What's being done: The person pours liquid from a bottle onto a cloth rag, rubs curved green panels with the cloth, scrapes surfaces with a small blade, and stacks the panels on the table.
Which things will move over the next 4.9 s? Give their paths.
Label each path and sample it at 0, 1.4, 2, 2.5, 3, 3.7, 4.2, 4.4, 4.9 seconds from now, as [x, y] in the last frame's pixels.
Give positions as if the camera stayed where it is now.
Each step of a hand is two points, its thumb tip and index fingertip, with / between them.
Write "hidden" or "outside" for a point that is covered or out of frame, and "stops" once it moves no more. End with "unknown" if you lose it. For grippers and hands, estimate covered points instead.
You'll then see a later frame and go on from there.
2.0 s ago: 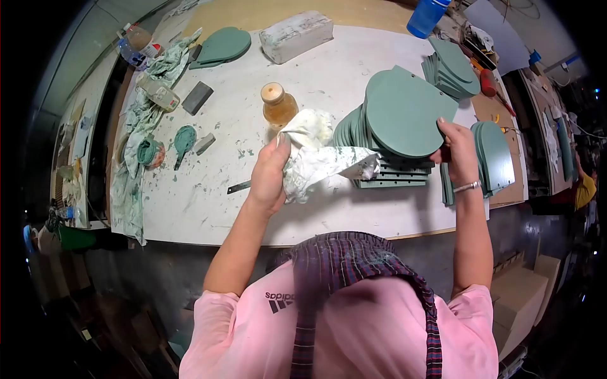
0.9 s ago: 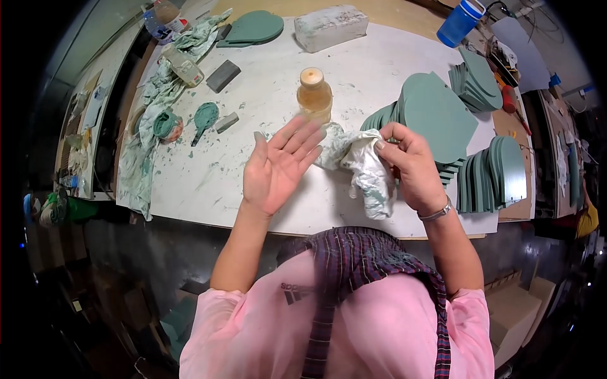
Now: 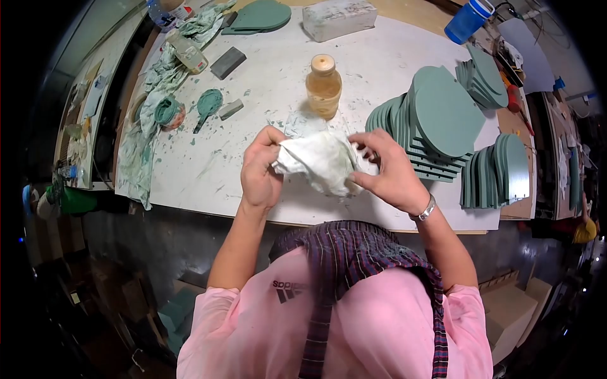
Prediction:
white stained cloth rag: [322, 161] [290, 143] [292, 144] [303, 133] [377, 97] [432, 99] [458, 123] [439, 122] [431, 159]
bottle of amber liquid: [323, 88] [322, 105] [323, 107] [334, 75] [333, 80] stops
green arched panel: [446, 111] [446, 111] [446, 111] [446, 111] [446, 111] [471, 120] [465, 147] [447, 153] [425, 203]
left hand: [277, 150]/[286, 146] [262, 125]/[269, 114] [264, 131]/[272, 119] [281, 126]/[290, 114] [399, 119]/[416, 94] [452, 155]/[469, 144] [444, 194]/[471, 172] [420, 163]/[444, 149] [403, 192]/[422, 193]
right hand: [358, 178]/[354, 152] [329, 110]/[318, 85] [334, 109]/[321, 88] [325, 87]/[344, 60] [454, 154]/[460, 146] [451, 160]/[448, 173] [449, 175]/[451, 179] [445, 190]/[444, 190] [463, 183]/[445, 168]

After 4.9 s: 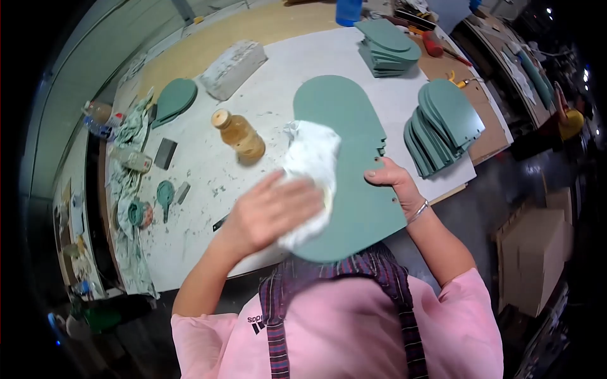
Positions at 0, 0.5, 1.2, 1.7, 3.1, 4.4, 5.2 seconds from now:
white stained cloth rag: [309, 171] [287, 165] [280, 179] [260, 185] [315, 186] [249, 209] [256, 219]
green arched panel: [349, 204] [321, 207] [315, 219] [320, 206] [309, 235] [296, 202] [310, 216]
green arched panel: [337, 109] [337, 109] [337, 109] [313, 130] [271, 175] stops
left hand: [296, 213]/[315, 205] [283, 170]/[291, 138] [287, 183]/[291, 167] [260, 183]/[261, 176] [307, 189]/[301, 188] [247, 184]/[261, 184] [245, 170]/[253, 168]
right hand: [368, 169]/[347, 165] [339, 199]/[325, 184] [331, 212]/[319, 198] [350, 200]/[336, 188] [322, 226]/[312, 218] [347, 181]/[334, 178] [339, 194]/[332, 194]

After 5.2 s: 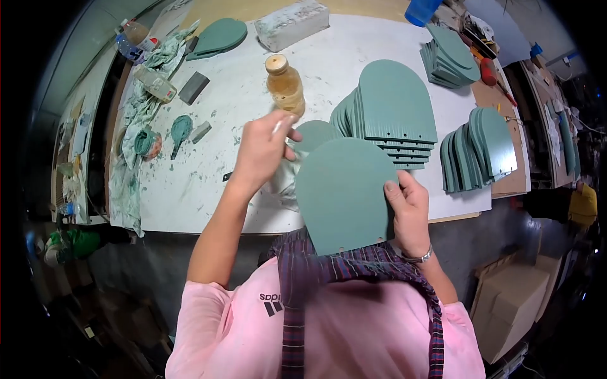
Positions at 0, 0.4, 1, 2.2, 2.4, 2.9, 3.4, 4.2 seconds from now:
white stained cloth rag: [283, 180] [291, 159] [306, 153] [307, 188] stops
small flat metal blade: [228, 176] [228, 176] [228, 176] [243, 166] [248, 171] [252, 178] [368, 109] [364, 99]
green arched panel: [345, 194] [355, 188] [329, 195] [394, 116] [389, 116] stops
left hand: [292, 124]/[300, 125] [279, 106]/[287, 113] [306, 147]/[313, 128] [242, 176]/[241, 165] [242, 176]/[241, 166] [249, 185]/[248, 176] [353, 109]/[362, 105] [346, 108]/[357, 102]
right hand: [386, 181]/[377, 179] [397, 174]/[385, 169] [359, 178]/[355, 180] [391, 75]/[386, 70] [388, 81]/[382, 74] [390, 79]/[383, 71] stops

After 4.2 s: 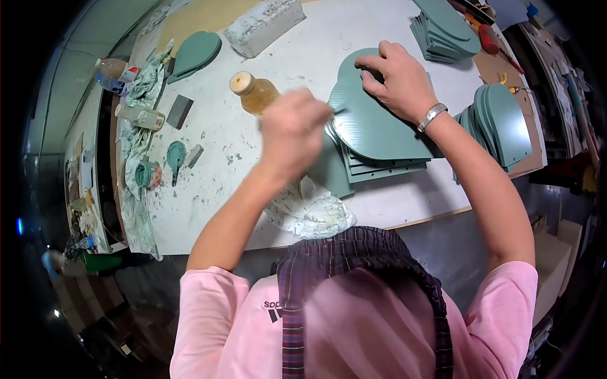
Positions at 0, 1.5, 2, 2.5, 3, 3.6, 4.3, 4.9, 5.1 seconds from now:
small flat metal blade: [339, 111] [368, 135] [290, 154] [241, 169] [235, 178] stops
small grey sanding block: [193, 155] [193, 155] [193, 155] [193, 155] [194, 155] [312, 109] [199, 161] [192, 165] [192, 165]
green arched panel: [379, 118] [379, 118] [379, 118] [379, 118] [379, 118] [379, 118] [379, 118] [368, 160] [359, 171]
left hand: [321, 124]/[331, 115] [349, 145]/[363, 140] [394, 217]/[398, 212] [244, 182]/[245, 175] [190, 164]/[187, 159] [306, 136]/[305, 117] [193, 165]/[184, 156] [309, 152]/[315, 148] [291, 170]/[296, 161]
right hand: [368, 74]/[364, 63] [368, 73]/[366, 66] [367, 73]/[365, 63] [367, 73]/[366, 66] [367, 71]/[362, 64] [369, 72]/[365, 65] [368, 72]/[367, 66] [378, 124]/[384, 107] [377, 164]/[377, 130]

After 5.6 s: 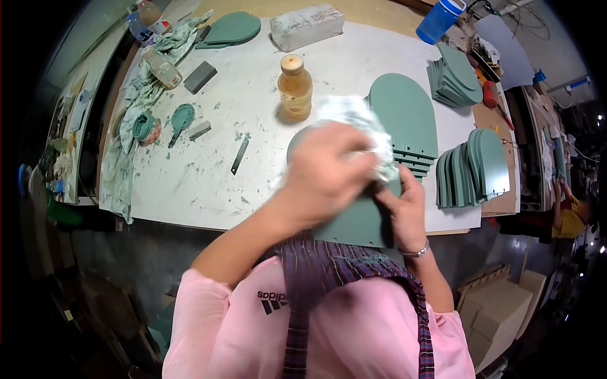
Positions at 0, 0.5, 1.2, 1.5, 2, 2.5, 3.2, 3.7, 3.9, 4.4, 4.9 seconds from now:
white stained cloth rag: [353, 128] [307, 187] [321, 208] [331, 205] [326, 194] [337, 134] [291, 124] [362, 150] [414, 149] [356, 154] [364, 172]
green arched panel: [358, 208] [382, 195] [470, 176] [502, 158] [495, 158] stops
green arched panel: [403, 114] [403, 114] [403, 114] [403, 114] [403, 114] [451, 144] [352, 199] [377, 164] [396, 195] [372, 198] [333, 206]
left hand: [365, 167]/[369, 157] [295, 146]/[302, 155] [317, 170]/[317, 178] [323, 172]/[325, 178] [313, 160]/[316, 165] [302, 79]/[312, 79] [387, 150]/[392, 131] [373, 149]/[366, 104] [424, 143]/[421, 104] [373, 179]/[392, 138] [372, 162]/[373, 138]
right hand: [375, 189]/[377, 172] [419, 189]/[419, 174] [500, 174]/[497, 163] [525, 149]/[519, 146] [437, 137]/[442, 144] [473, 169]/[471, 152] [383, 219]/[381, 197] [396, 171]/[389, 154] [364, 201]/[349, 205] [382, 182]/[364, 166] [358, 211]/[346, 186]

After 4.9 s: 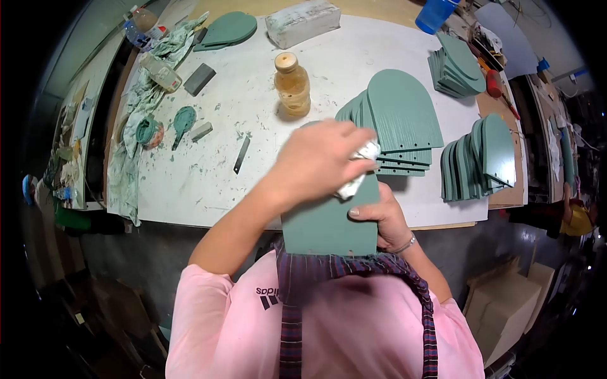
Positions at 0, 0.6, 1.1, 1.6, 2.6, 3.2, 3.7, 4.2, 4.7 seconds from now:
white stained cloth rag: [358, 169] [316, 143] [320, 173] [308, 140] [298, 181] [307, 171] [312, 116] [313, 158] [408, 167]
green arched panel: [330, 204] [384, 149] [401, 141] [390, 170] [510, 150] stops
green arched panel: [403, 110] [403, 110] [403, 110] [403, 110] [403, 110] [442, 114] [423, 155] [406, 163] [425, 202]
left hand: [367, 158]/[368, 134] [316, 148]/[316, 117] [311, 180]/[322, 152] [297, 105]/[310, 103] [290, 154]/[289, 137] [309, 161]/[306, 142] [327, 101]/[333, 84] [321, 115]/[335, 125] [427, 144]/[428, 105]
right hand: [356, 208]/[344, 183] [413, 150]/[400, 135] [440, 144]/[415, 130] [421, 174]/[409, 158] [524, 134]/[520, 138] [445, 127]/[438, 125] [425, 193]/[418, 158] [406, 211]/[404, 182] [376, 197]/[350, 195]

